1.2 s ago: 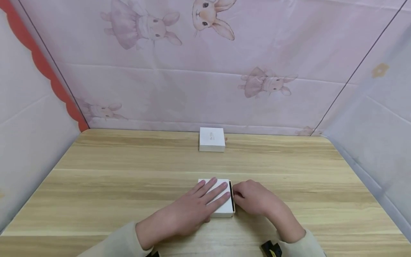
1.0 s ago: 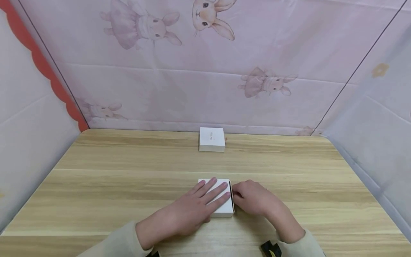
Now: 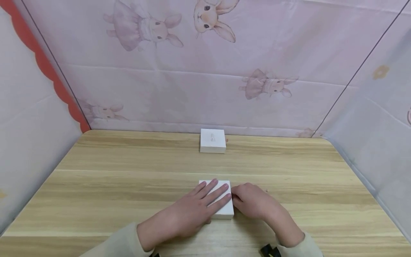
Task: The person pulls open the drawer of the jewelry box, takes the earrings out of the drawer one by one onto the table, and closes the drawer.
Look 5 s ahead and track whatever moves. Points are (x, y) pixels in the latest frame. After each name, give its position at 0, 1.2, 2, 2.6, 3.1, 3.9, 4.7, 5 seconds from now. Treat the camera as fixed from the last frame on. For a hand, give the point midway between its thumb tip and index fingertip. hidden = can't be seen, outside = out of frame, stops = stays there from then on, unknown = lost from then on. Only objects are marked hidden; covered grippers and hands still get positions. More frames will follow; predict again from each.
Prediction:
white jewelry box with gold lettering: (216, 199) (216, 199) (216, 199) (216, 199) (216, 199) (216, 199) (220, 207) (221, 207)
white jewelry box with black-lined drawer: (213, 141) (213, 141) (213, 141) (213, 145) (214, 151) (216, 162) (217, 170) (216, 169)
right hand: (228, 199) (222, 140) (218, 145) (220, 150) (222, 156) (224, 168) (227, 172) (229, 171)

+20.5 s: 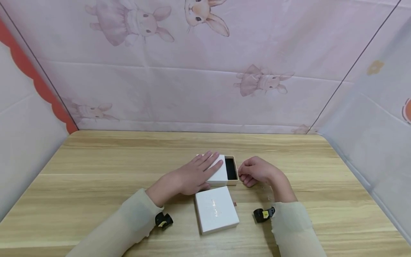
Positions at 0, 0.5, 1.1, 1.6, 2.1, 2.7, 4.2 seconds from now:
right hand: (236, 173) (237, 173) (238, 173) (239, 173) (241, 173) (243, 173) (245, 174)

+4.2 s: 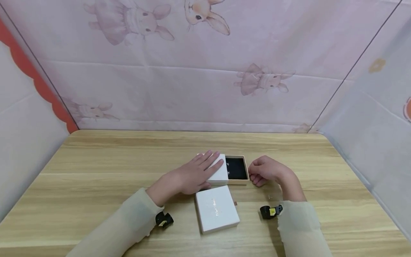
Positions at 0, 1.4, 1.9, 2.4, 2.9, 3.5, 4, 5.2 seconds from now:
small stud earring: (228, 164) hidden (228, 164) (228, 164) (229, 166) (230, 167) (229, 163) (244, 158)
right hand: (246, 173) (224, 163) (225, 165) (225, 166) (228, 167) (229, 168) (229, 164) (243, 158)

